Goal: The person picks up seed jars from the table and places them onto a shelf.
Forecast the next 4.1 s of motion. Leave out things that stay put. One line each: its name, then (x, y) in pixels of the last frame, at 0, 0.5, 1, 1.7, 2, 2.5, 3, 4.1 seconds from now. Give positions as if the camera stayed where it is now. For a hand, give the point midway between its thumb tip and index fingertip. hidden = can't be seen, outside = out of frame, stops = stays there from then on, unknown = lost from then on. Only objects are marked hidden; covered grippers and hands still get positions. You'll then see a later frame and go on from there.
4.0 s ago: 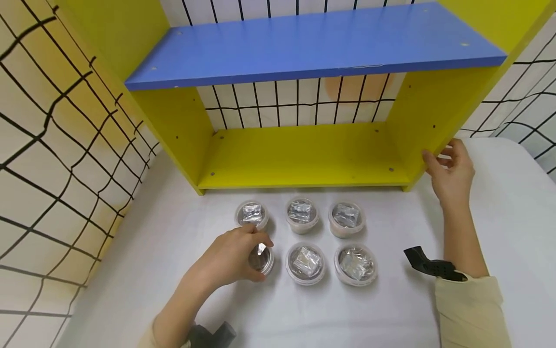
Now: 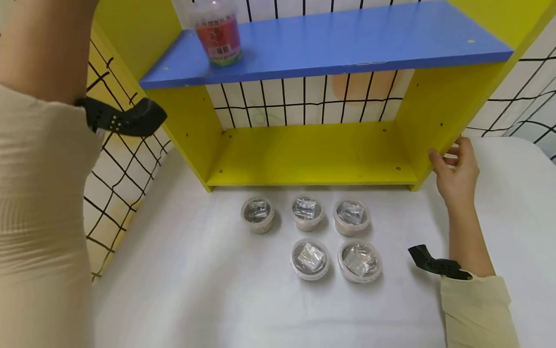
red-labeled seed jar: (310, 259) (310, 259) (310, 259) (312, 260) (312, 260) (312, 260) (313, 258) (314, 221)

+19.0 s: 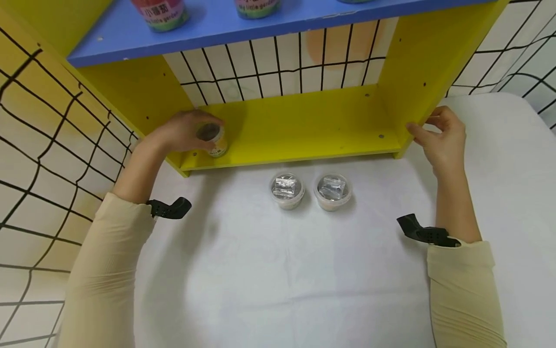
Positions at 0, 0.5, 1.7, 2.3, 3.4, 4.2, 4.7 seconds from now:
small pale seed jar: (287, 189) (287, 189) (287, 189) (288, 190) (290, 190) (283, 155) (276, 127)
left hand: (223, 138) (224, 137) (277, 180) (299, 194) (300, 193) (293, 159) (285, 128)

